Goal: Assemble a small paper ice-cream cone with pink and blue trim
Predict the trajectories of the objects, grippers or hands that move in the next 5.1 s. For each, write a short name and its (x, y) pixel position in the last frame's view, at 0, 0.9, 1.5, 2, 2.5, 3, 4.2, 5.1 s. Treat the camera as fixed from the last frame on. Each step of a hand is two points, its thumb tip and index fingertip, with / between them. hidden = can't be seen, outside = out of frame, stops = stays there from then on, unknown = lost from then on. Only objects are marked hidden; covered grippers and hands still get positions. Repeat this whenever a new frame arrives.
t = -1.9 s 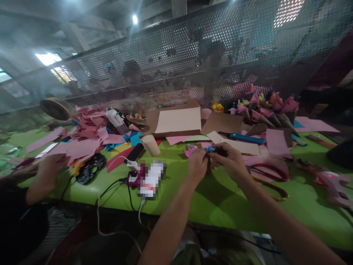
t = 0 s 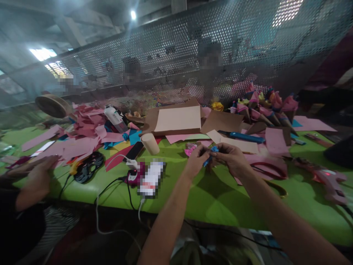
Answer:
crumpled blue paper strip: (210, 155) (214, 148) (214, 145) (215, 149) (213, 148) (206, 144) (211, 148) (211, 149)
left hand: (214, 151)/(209, 153) (218, 155)/(213, 148) (207, 157)/(211, 155) (211, 156)/(214, 153) (216, 151)/(216, 148) (206, 148)/(209, 151) (208, 155)/(211, 157) (212, 152)/(212, 155)
right hand: (211, 154)/(214, 151) (219, 143)/(222, 145) (215, 146)/(216, 143) (210, 152)/(217, 152) (213, 154)/(217, 156) (210, 151)/(211, 143) (212, 149)/(213, 145) (211, 151)/(216, 147)

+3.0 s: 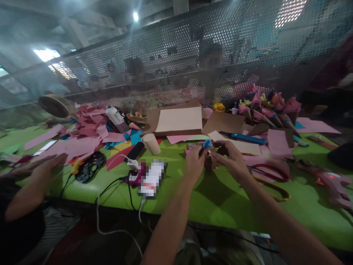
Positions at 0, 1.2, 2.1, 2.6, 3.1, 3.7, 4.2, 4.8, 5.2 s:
crumpled blue paper strip: (207, 145) (212, 149) (212, 150) (212, 149) (211, 150) (185, 142) (190, 143) (210, 151) (208, 152)
left hand: (207, 149)/(210, 152) (209, 156)/(212, 158) (213, 153)/(214, 156) (212, 152)/(214, 156) (212, 153)/(213, 156) (187, 142)/(189, 146) (191, 145)/(194, 145) (212, 152)/(215, 150) (211, 151)/(215, 150)
right hand: (211, 152)/(212, 144) (213, 150)/(214, 146) (213, 152)/(217, 148) (215, 151)/(218, 146) (212, 152)/(216, 149) (223, 143)/(222, 145) (223, 145)/(223, 145) (216, 148)/(216, 149) (216, 153)/(217, 153)

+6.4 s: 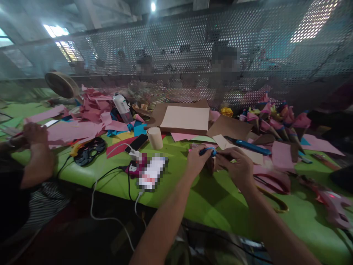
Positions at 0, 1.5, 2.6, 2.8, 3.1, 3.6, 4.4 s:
crumpled blue paper strip: (207, 151) (209, 150) (209, 151) (205, 148) (183, 142) (176, 153) (176, 153)
small blue paper trim piece: hidden (220, 151) (224, 149) (227, 148) (226, 148) (218, 150) hidden
left hand: (211, 149)/(212, 152) (216, 150)/(214, 151) (214, 151)/(213, 152) (208, 147)/(208, 148) (181, 143)/(181, 141) (206, 145)/(209, 144) (211, 143)/(209, 143)
right hand: (217, 154)/(216, 154) (221, 151)/(222, 152) (226, 151)/(227, 150) (229, 149)/(229, 148) (228, 149)/(227, 149) (220, 150)/(220, 151) (221, 151)/(220, 150)

